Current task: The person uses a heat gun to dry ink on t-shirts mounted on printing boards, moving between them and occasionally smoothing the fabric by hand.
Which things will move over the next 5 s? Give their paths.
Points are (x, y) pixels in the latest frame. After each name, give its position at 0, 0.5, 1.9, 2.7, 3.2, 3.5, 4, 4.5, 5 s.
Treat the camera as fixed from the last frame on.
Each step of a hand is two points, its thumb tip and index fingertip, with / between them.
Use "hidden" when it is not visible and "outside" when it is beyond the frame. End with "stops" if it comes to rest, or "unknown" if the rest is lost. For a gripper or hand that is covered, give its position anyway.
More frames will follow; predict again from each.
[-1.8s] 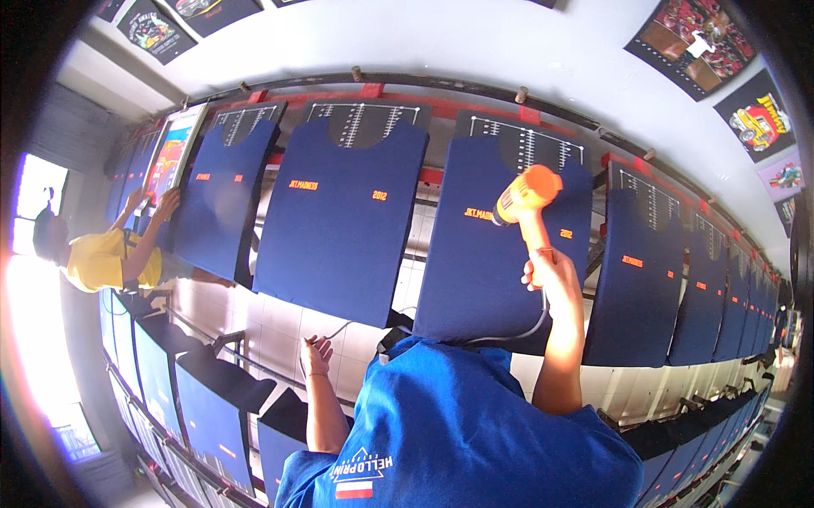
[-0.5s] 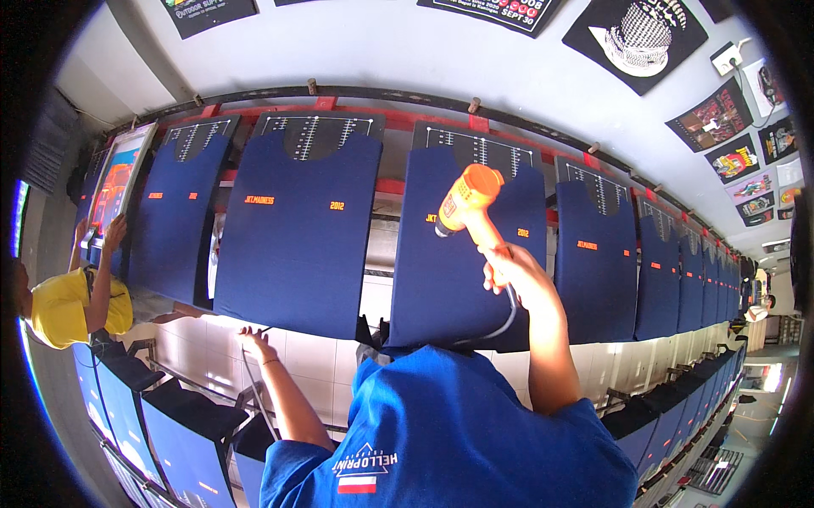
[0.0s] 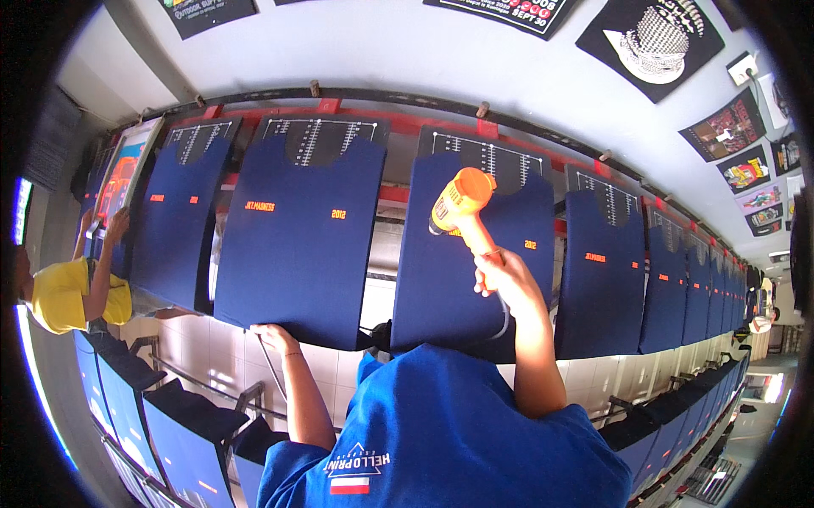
orange heat gun: (464, 211) (457, 208) (461, 207) (473, 210) (474, 212) (480, 214) (488, 213) (493, 218) (468, 221)
dark power cord: (265, 349) (265, 357) (242, 331) (243, 332) (244, 332) (244, 332) (244, 332) (243, 331) (254, 341)
left hand: (252, 325)/(257, 324) (255, 327)/(257, 327) (250, 322)/(255, 343) (251, 324)/(255, 341) (251, 324)/(256, 341) (251, 323)/(256, 340) (250, 323)/(255, 341) (252, 322)/(257, 337) (227, 331)/(237, 342)
right hand: (476, 256)/(475, 259) (472, 253)/(471, 257) (474, 256)/(473, 258) (486, 256)/(485, 260) (487, 259)/(486, 262) (493, 260)/(492, 263) (496, 261)/(496, 262) (501, 264)/(501, 266) (469, 269)/(469, 275)

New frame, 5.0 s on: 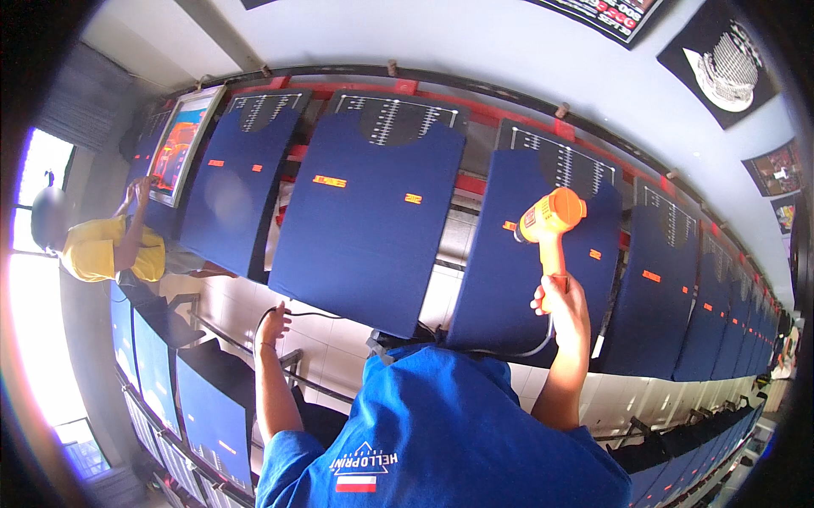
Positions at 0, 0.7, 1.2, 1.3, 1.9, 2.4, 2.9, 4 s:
orange heat gun: (549, 226) (274, 165) (289, 151) (288, 154) (291, 153) (293, 155) (293, 151) (301, 153)
dark power cord: (305, 314) (250, 301) (269, 303) (276, 314) (273, 306) (262, 302) (212, 288) (212, 290)
left hand: (280, 301)/(287, 313) (200, 296)/(211, 304) (233, 319)/(245, 320) (239, 330)/(251, 330) (243, 328)/(252, 325) (220, 318)/(227, 312) (206, 248)/(221, 256) (208, 248)/(221, 256)
right hand: (544, 275)/(543, 280) (280, 207)/(293, 212) (289, 188)/(299, 194) (289, 189)/(299, 194) (291, 188)/(301, 192) (294, 190)/(303, 195) (294, 189)/(303, 194) (300, 192)/(310, 197)

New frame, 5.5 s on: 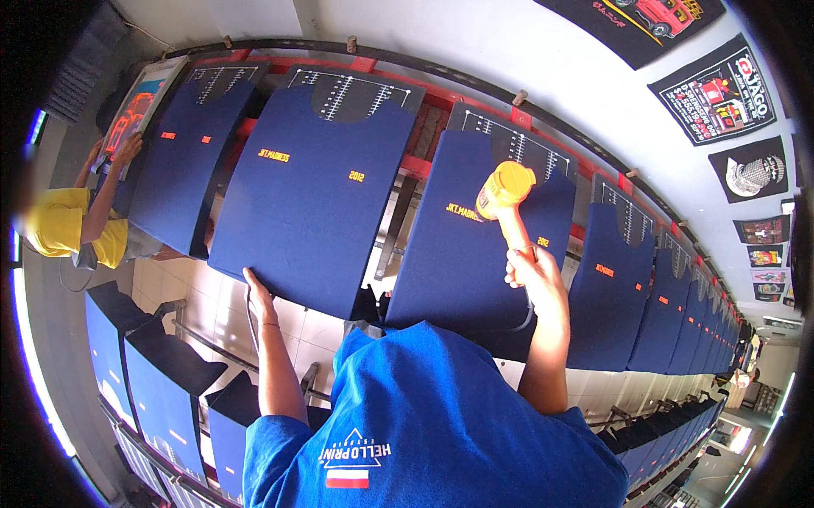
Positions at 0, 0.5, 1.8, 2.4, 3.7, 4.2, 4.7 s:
orange heat gun: (506, 202) (513, 206) (493, 192) (342, 226) (235, 127) stops
dark power cord: (251, 320) (250, 319) (287, 392) (269, 408) (225, 343) (226, 350) (228, 359)
left hand: (246, 269)/(251, 273) (246, 268)/(254, 273) (190, 480)/(193, 473) (190, 489)/(191, 483) (203, 375)/(208, 378) (203, 386)/(211, 396) (207, 396)/(217, 403)
right hand: (512, 251)/(511, 253) (519, 254)/(518, 257) (505, 242)/(500, 245) (366, 284)/(360, 277) (240, 156)/(248, 165) stops

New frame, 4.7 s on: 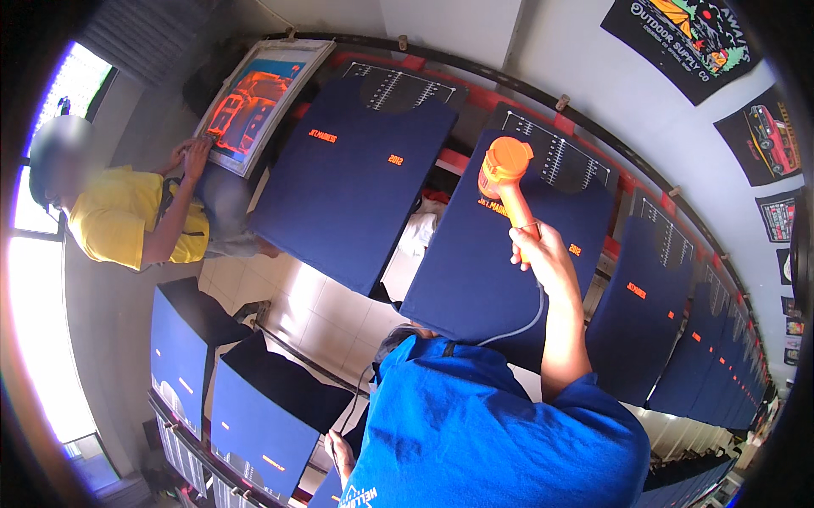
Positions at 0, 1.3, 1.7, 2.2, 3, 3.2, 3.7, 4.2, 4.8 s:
orange heat gun: (506, 180) (511, 184) (518, 190) (525, 191) (531, 194) (533, 194) (536, 198) (537, 201) (539, 204)
left hand: (330, 429)/(338, 435) (317, 432)/(335, 434) (316, 433)/(333, 434) (320, 430)/(336, 437) (319, 429)/(336, 436) (319, 429)/(335, 434) (316, 427)/(333, 432) (307, 430)/(329, 429) (304, 442)/(323, 431)
right hand: (517, 228)/(515, 233) (524, 231)/(523, 236) (528, 236)/(528, 240) (534, 238)/(532, 241) (541, 240)/(539, 245) (542, 241)/(540, 244) (545, 245)/(543, 246) (548, 246)/(546, 250) (552, 250)/(550, 251)

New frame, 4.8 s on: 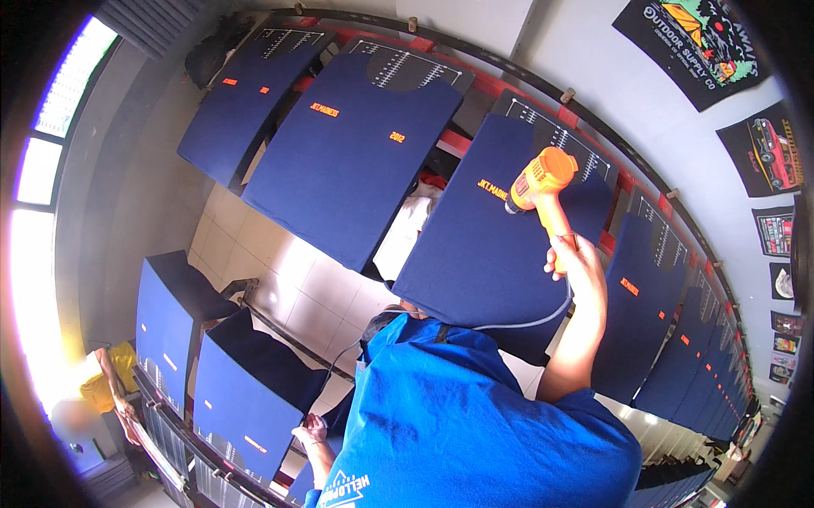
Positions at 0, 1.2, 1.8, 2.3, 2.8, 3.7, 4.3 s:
orange heat gun: (543, 190) (415, 157) (287, 67) (294, 67) stops
dark power cord: (336, 362) (272, 321) (244, 231) (233, 276) (235, 285) (231, 333) (235, 304)
left hand: (287, 424)/(306, 413) (195, 375)/(210, 365) (151, 317)/(163, 310) (181, 334)/(192, 328) (186, 339)/(200, 339) (189, 351)/(203, 350) (188, 352)/(202, 352)
right hand: (553, 237)/(550, 238) (432, 203)/(431, 211) (287, 95)/(295, 104) (295, 91)/(302, 99) stops

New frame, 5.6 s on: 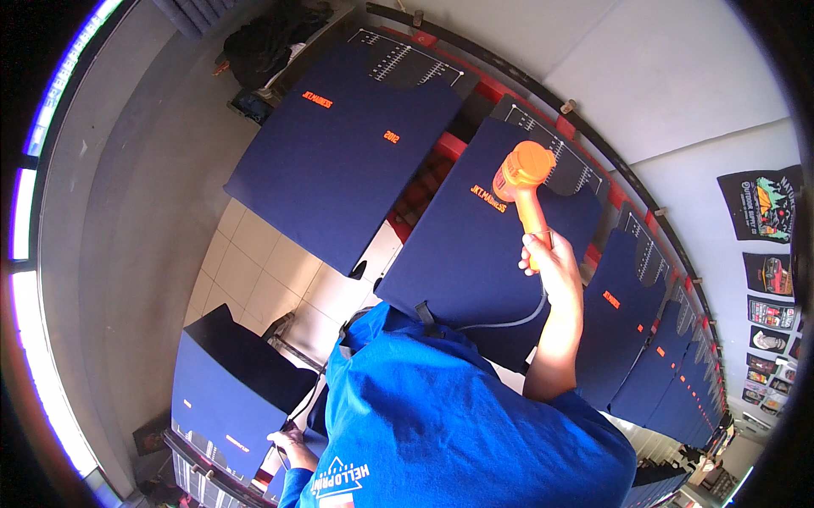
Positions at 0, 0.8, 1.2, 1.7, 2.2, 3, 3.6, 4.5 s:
orange heat gun: (523, 183) (530, 191) (533, 194) (536, 197) (534, 199) (300, 110) (292, 46) (295, 55)
dark power cord: (314, 386) (314, 388) (313, 388) (314, 389) (318, 395) (163, 299) (150, 219) hidden
left hand: (264, 435)/(282, 431) (263, 435)/(282, 432) (263, 434)/(282, 431) (263, 431)/(282, 428) (267, 429)/(287, 427) (69, 376)/(81, 361) unknown
right hand: (529, 234)/(525, 239) (534, 242)/(532, 244) (538, 244)/(536, 248) (541, 248)/(538, 251) (537, 247)/(535, 252) (314, 149)/(320, 155) (289, 73)/(297, 86) (282, 84)/(290, 95)

